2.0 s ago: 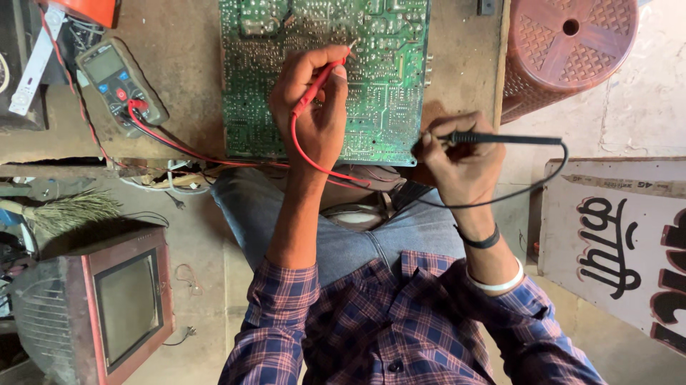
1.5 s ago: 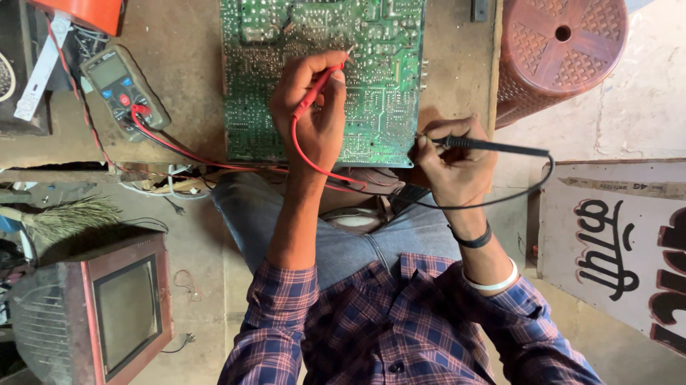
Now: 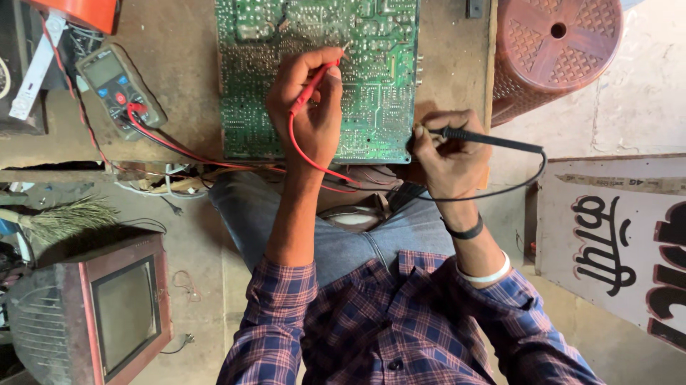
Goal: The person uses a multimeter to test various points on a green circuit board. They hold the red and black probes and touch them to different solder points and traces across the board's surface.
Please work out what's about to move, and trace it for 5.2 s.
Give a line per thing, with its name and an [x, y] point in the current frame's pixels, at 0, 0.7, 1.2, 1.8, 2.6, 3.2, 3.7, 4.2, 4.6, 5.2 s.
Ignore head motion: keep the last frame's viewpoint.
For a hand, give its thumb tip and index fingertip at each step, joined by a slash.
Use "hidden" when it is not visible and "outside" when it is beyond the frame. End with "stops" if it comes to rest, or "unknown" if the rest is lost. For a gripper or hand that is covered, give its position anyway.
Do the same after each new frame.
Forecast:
black multimeter probe: [485, 139] [486, 144] [488, 139] [486, 134] [484, 138] [487, 129] [486, 131] [492, 122] [497, 118] [494, 112]
right hand: [420, 130]/[434, 129] [418, 138]/[432, 137] [419, 134]/[433, 132] [418, 130]/[432, 130] [417, 130]/[429, 129] [420, 128]/[432, 127] [418, 130]/[429, 129] [433, 119]/[438, 112] [441, 115]/[441, 113] [434, 114]/[430, 121]

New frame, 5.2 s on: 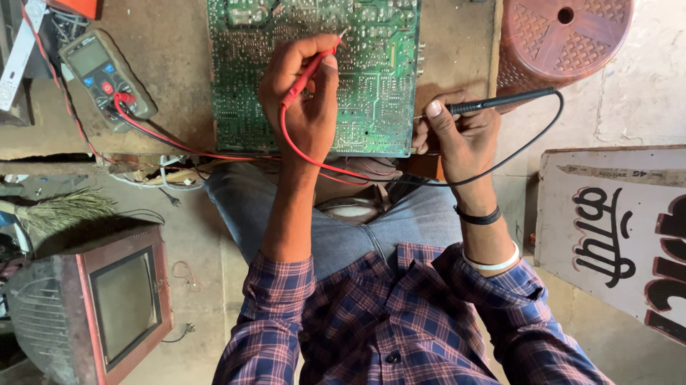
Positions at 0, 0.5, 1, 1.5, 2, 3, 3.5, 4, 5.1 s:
black multimeter probe: [495, 102] [493, 117] [494, 116] [493, 120] [494, 117] [492, 120] [493, 101] [494, 113] [490, 107]
right hand: [433, 104]/[429, 112] [427, 111]/[426, 117] [430, 110]/[427, 116] [426, 113]/[425, 119] [431, 110]/[428, 115] [426, 119]/[425, 127] [427, 100]/[425, 107] [425, 106]/[425, 112] [423, 103]/[423, 107]

